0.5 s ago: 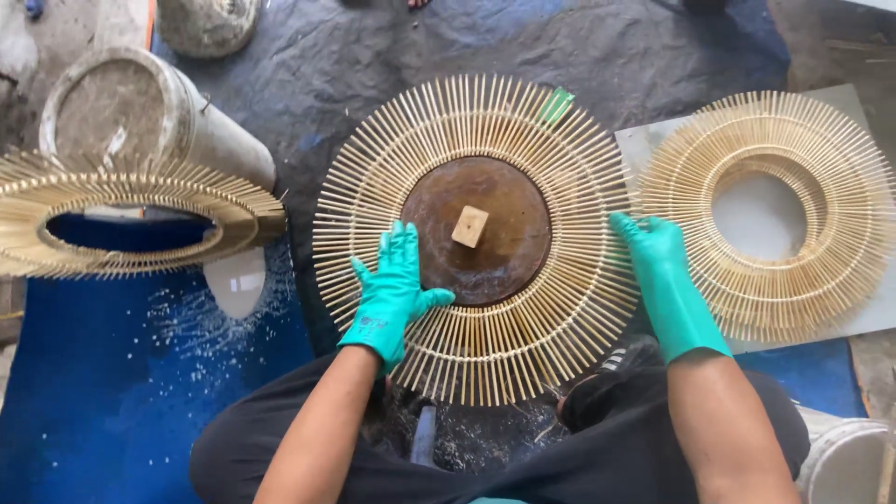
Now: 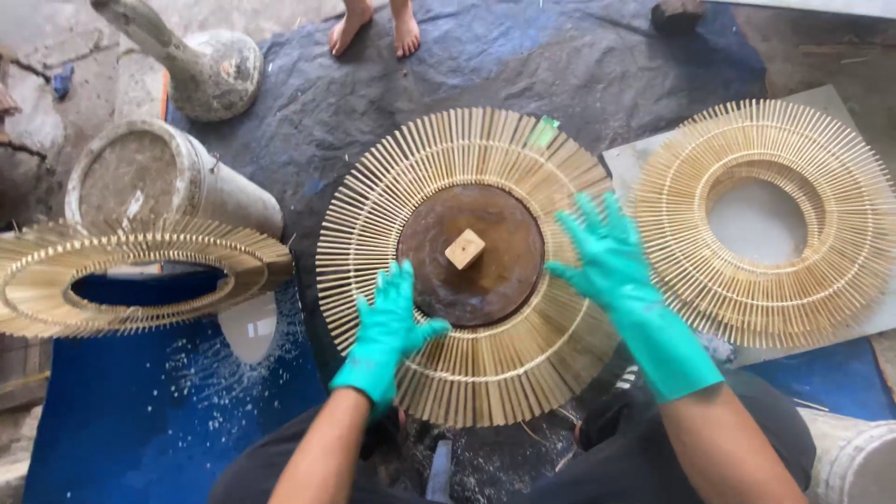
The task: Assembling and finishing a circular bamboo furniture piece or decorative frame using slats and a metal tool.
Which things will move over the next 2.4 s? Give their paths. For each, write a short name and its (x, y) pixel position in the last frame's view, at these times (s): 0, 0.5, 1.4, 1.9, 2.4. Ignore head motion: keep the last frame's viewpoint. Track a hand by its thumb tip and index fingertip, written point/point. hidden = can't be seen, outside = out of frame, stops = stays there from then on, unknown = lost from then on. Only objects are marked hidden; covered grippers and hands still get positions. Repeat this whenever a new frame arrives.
round bamboo slat frame: (472, 263) (478, 250) (500, 243) (528, 260) (528, 260)
brown disc with wooden block handle: (470, 255) (470, 243) (474, 232) (488, 243) (493, 247)
left hand: (447, 324)/(405, 255) (430, 312)/(412, 241) (489, 247)/(468, 198) (493, 255)/(489, 216) (498, 250)/(492, 222)
right hand: (556, 257)/(575, 203) (544, 269)/(556, 236) (638, 245)/(663, 208) (659, 242)/(679, 208) (707, 228)/(722, 199)

